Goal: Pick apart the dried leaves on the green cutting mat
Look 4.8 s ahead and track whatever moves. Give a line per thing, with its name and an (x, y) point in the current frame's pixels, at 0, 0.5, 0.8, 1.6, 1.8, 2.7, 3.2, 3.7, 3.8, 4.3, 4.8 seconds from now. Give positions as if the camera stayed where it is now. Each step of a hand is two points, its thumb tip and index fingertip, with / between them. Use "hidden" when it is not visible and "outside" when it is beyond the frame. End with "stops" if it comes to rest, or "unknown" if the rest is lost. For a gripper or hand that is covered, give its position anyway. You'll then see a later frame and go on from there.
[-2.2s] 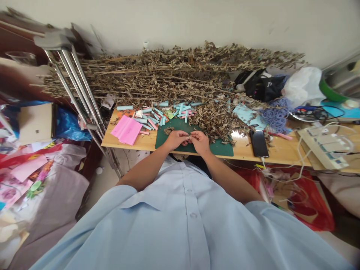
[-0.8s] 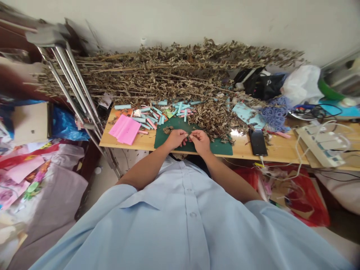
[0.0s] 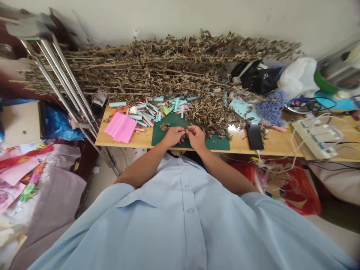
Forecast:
small dried leaf piece: (186, 133) (183, 131) (184, 131) (184, 132) (185, 132) (185, 132) (186, 133) (185, 133) (185, 133) (182, 118) (180, 120)
left hand: (185, 133)/(186, 135) (184, 131)/(183, 129) (184, 129)/(184, 130) (185, 131)/(184, 130) (185, 132)/(184, 131) (184, 132)/(185, 132) (184, 133)/(185, 133) (185, 132)/(185, 132) (185, 132)/(184, 132) (182, 119)/(183, 120) (180, 123)/(181, 123)
right hand: (187, 131)/(188, 128) (185, 132)/(184, 130) (186, 131)/(184, 131) (186, 132)/(184, 131) (185, 132)/(186, 130) (185, 132)/(187, 130) (185, 133)/(187, 130) (185, 132)/(187, 130) (184, 132)/(187, 130) (182, 120)/(184, 117) (182, 122)/(181, 122)

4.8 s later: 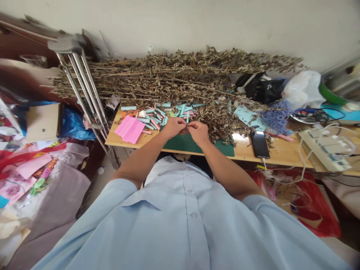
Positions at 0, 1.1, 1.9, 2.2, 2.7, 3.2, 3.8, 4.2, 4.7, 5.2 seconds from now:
small dried leaf piece: (186, 124) (186, 133) (186, 132) (186, 133) (184, 133) (182, 133) hidden hidden hidden hidden
dried leafy sprig: hidden hidden hidden hidden hidden hidden hidden hidden (207, 115) (203, 122)
left hand: (185, 127)/(186, 127) (180, 132)/(182, 133) (186, 132)/(186, 131) (186, 131)/(186, 133) (184, 133)/(183, 131) (180, 135)/(181, 135) (184, 137)/(183, 135) (188, 139)/(187, 139) stops
right hand: (187, 126)/(187, 126) (187, 132)/(188, 132) (187, 132)/(185, 131) (187, 133)/(185, 133) (187, 133)/(184, 132) (185, 135)/(181, 134) (195, 131)/(190, 128) (199, 122)/(201, 112) (208, 114)/(206, 113) (206, 120)/(204, 120)

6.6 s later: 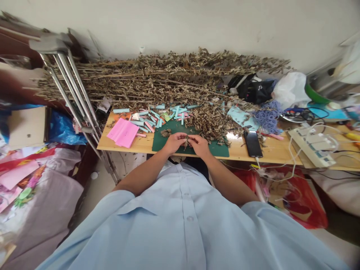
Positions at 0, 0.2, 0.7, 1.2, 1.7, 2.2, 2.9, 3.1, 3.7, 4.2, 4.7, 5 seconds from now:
right hand: (189, 140)/(188, 137) (189, 140)/(188, 139) (189, 140)/(188, 139) (190, 140)/(188, 140) (192, 137)/(191, 140) (190, 138)/(189, 139) (190, 138)/(190, 139) (191, 138)/(191, 140) (196, 136)/(195, 139) (190, 162)/(186, 163) (188, 146)/(189, 139) (191, 142)/(189, 140)

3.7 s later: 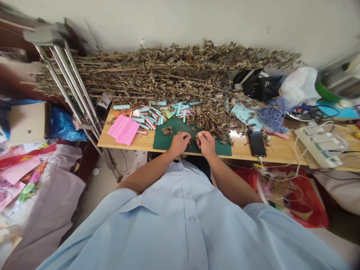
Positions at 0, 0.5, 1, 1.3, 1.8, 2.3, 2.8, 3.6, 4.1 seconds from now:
right hand: (199, 133)/(198, 137) (191, 160)/(187, 162) (190, 144)/(191, 137) (193, 140)/(191, 138) (195, 138)/(194, 138) (200, 134)/(199, 134) (192, 136)/(188, 133) (195, 142)/(195, 141) (197, 137)/(197, 139)

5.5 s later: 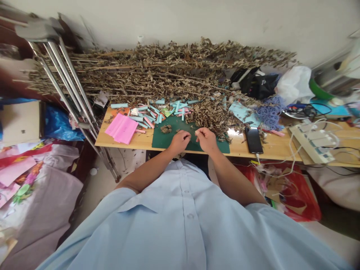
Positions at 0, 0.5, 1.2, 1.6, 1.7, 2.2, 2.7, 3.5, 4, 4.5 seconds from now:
dried leafy sprig: (191, 139) (190, 138) (182, 136) (175, 136) (175, 136) (178, 138) (186, 136) (187, 135) (190, 134) (185, 135)
left hand: (190, 137)/(192, 138) (188, 134)/(189, 135) (182, 130)/(182, 131) (175, 130)/(175, 131) (175, 131)/(175, 132) (179, 132)/(179, 133) (186, 127)/(188, 132) (188, 122)/(189, 127) (191, 131)/(191, 129) (186, 130)/(184, 130)
right hand: (197, 132)/(196, 135) (195, 134)/(196, 138) (193, 144)/(193, 144) (188, 136)/(186, 135) (187, 135)/(186, 133) (189, 136)/(186, 135) (190, 134)/(188, 130) (190, 138)/(185, 131) (191, 133)/(190, 130) (188, 136)/(185, 131)

